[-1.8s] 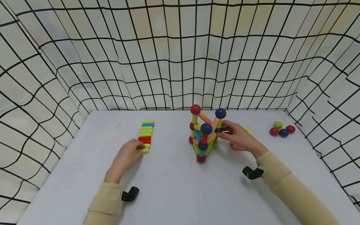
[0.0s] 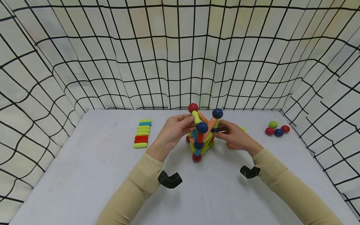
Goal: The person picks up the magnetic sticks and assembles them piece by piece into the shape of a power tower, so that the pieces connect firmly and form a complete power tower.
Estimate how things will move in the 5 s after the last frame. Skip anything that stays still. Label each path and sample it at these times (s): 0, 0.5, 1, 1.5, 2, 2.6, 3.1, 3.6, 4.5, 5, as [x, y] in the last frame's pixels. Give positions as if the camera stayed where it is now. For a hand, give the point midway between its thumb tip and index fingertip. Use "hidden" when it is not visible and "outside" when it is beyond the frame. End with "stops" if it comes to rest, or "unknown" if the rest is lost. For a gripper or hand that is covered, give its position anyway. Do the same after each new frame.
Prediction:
short lime magnetic stick: [196, 117] [197, 118] [197, 118] [198, 108] [201, 109] stops
short lime magnetic stick: [140, 145] [140, 145] [140, 145] [140, 145] [142, 146] [144, 146] [149, 143] [170, 135] [197, 118] [198, 118]
left hand: [187, 116] [187, 117] [193, 141] [179, 127] [148, 137] [135, 146] [142, 143] [163, 133] [189, 119] [190, 124]
right hand: [205, 130] [205, 130] [205, 129] [203, 137] [210, 125] [206, 122] stops

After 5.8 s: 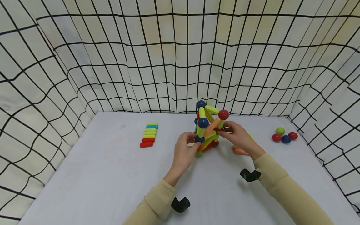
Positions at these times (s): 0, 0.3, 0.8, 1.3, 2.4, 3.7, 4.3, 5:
short lime magnetic stick: [212, 109] [213, 112] [213, 113] [213, 113] [213, 113] [212, 113] [214, 117] [207, 118]
short lime magnetic stick: [202, 113] [201, 109] [201, 109] [201, 109] [201, 109] [200, 109] [204, 111] [211, 110]
short red magnetic stick: [146, 144] [146, 144] [147, 144] [147, 144] [185, 135] [201, 118] [202, 120] [199, 110]
left hand: [191, 139] [180, 130] [148, 137] [139, 145] [177, 135] [196, 119] [203, 143] [187, 133]
right hand: [211, 129] [209, 135] [212, 133] [213, 131] [207, 119] [199, 113] [204, 118] [208, 126]

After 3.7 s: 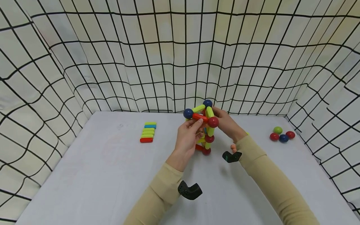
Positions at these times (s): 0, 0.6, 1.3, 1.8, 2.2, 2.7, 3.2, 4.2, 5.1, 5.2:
short lime magnetic stick: [210, 112] [212, 117] [206, 117] [205, 117] [205, 117] [205, 117] [205, 117] [205, 117] [198, 117] [198, 117]
short lime magnetic stick: [199, 109] [202, 110] [210, 109] [210, 109] [210, 109] [210, 109] [210, 109] [210, 109] [212, 118] [212, 118]
short red magnetic stick: [200, 117] [200, 120] [198, 110] [197, 109] [197, 110] [197, 110] [198, 109] [198, 109] [205, 110] [205, 110]
short red magnetic stick: [146, 140] [146, 140] [146, 140] [146, 140] [149, 141] [168, 129] [192, 107] [193, 107] [193, 99] [193, 99]
left hand: [195, 119] [201, 142] [186, 133] [143, 133] [140, 142] [161, 131] [183, 110] [184, 128] [160, 127] [150, 129]
right hand: [198, 113] [202, 117] [207, 125] [207, 126] [207, 126] [207, 126] [207, 126] [207, 130] [211, 126] [214, 122]

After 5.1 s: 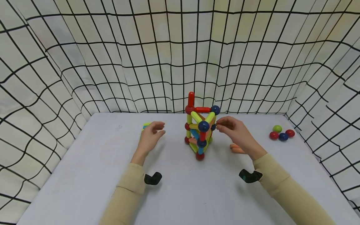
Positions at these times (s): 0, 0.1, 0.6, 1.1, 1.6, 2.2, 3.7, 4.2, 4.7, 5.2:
short lime magnetic stick: [196, 117] [196, 117] [196, 117] [196, 117] [196, 117] hidden [197, 109] stops
short lime magnetic stick: [210, 117] [210, 117] [210, 117] [210, 118] [209, 118] [211, 118] [202, 117] [198, 119] stops
short red magnetic stick: [203, 110] [203, 110] [203, 110] [203, 110] [203, 110] [202, 110] [208, 110] [209, 115] stops
short red magnetic stick: [191, 99] [191, 99] [191, 99] [191, 99] [191, 99] [191, 99] [204, 94] [210, 98] stops
short lime magnetic stick: [147, 137] [147, 137] [147, 137] [153, 139] [174, 127] [204, 116] [189, 107] [186, 104] stops
short lime magnetic stick: [146, 134] [146, 134] [146, 134] [146, 134] [146, 134] [146, 134] [146, 134] [148, 135] [150, 136] [176, 131]
left hand: [158, 127] [148, 130] [136, 137] [145, 141] [167, 129] [197, 119] [181, 130] [151, 129] [142, 136] [169, 132]
right hand: [209, 125] [212, 121] [212, 117] [203, 124] [203, 125] [203, 125] [205, 134] [208, 136] [210, 130] [203, 137]

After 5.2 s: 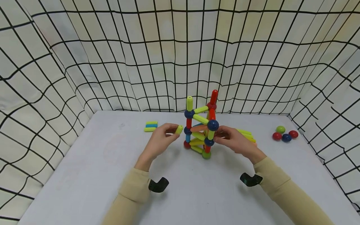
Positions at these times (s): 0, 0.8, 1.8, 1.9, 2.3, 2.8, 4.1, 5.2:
magnetic stick-and-ball tower: [201, 131] [207, 133] [201, 131] [201, 130] [205, 128] [206, 133] [206, 136] [207, 138]
short lime magnetic stick: [201, 109] hidden [201, 110] [201, 109] [202, 114] [203, 120] [208, 127] [210, 129]
short lime magnetic stick: [201, 119] hidden [201, 119] [201, 119] [209, 117] hidden [214, 118] [214, 119]
short red magnetic stick: [213, 114] hidden [211, 114] [211, 113] [210, 109] [205, 111] [201, 119] [201, 119]
short red magnetic stick: [214, 97] [214, 97] [214, 97] [214, 97] [202, 93] [195, 103] [194, 117] [196, 120]
short lime magnetic stick: [190, 104] [190, 104] [189, 103] [190, 103] [197, 110] [216, 118] [226, 118] [227, 117]
short lime magnetic stick: [179, 130] [216, 115] [215, 114] [216, 114] [222, 104] [219, 100] [207, 100] [206, 102]
dark blue magnetic ball: [286, 137] [286, 137] [286, 137] [286, 137] [286, 137] [286, 137] [285, 137] [252, 111]
left hand: [172, 131] [208, 115] [177, 114] [178, 116] [184, 125] [189, 127] [188, 125] [192, 129]
right hand: [206, 136] [203, 140] [204, 141] [204, 140] [211, 130] [216, 125] [283, 133] [246, 109]

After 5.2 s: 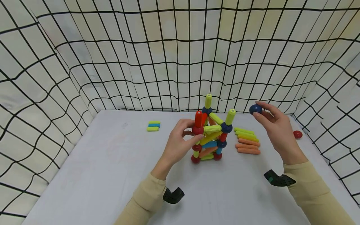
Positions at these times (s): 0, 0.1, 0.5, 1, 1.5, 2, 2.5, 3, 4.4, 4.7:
magnetic stick-and-ball tower: [209, 137] [209, 137] [211, 137] [215, 137] [215, 137] [214, 138] [210, 142] [214, 136] stops
short lime magnetic stick: [213, 129] [213, 128] [215, 128] [218, 128] [218, 128] [221, 131] [222, 125] [223, 118] [220, 115] [219, 116]
short lime magnetic stick: [217, 119] [217, 119] [218, 118] [219, 117] [219, 117] [218, 120] [212, 124] [211, 116] [207, 117] [208, 119]
short red magnetic stick: [204, 119] [204, 119] hidden hidden hidden [205, 124] [208, 134] [215, 126] [220, 124] [221, 126]
short red magnetic stick: [199, 119] [199, 119] [203, 120] [205, 121] [205, 121] [210, 128] [221, 135] [233, 119] [235, 111] [235, 111]
short lime magnetic stick: [230, 117] [230, 117] [232, 116] [234, 114] [234, 114] [234, 115] [229, 113] [220, 100] [209, 100] [208, 102]
short lime magnetic stick: [208, 101] [208, 102] [209, 101] [209, 102] [209, 102] [205, 106] [200, 116] [203, 114] [211, 119] [213, 121]
dark blue magnetic ball: [255, 110] [249, 105] [236, 104] [238, 102] [238, 102] [238, 103] [232, 101] [222, 88] [211, 88] [209, 90]
red magnetic ball: [298, 134] [298, 134] [298, 134] [298, 134] [297, 134] [297, 133] [297, 132] [260, 102] [239, 100] [239, 100]
left hand: [194, 129] [194, 130] [198, 131] [188, 125] [194, 107] [197, 113] [194, 125] [198, 123] [203, 128] [196, 122]
right hand: [249, 109] [243, 105] [229, 103] [242, 99] [285, 113] [287, 124] [286, 129] [251, 99] [276, 118] [276, 130]

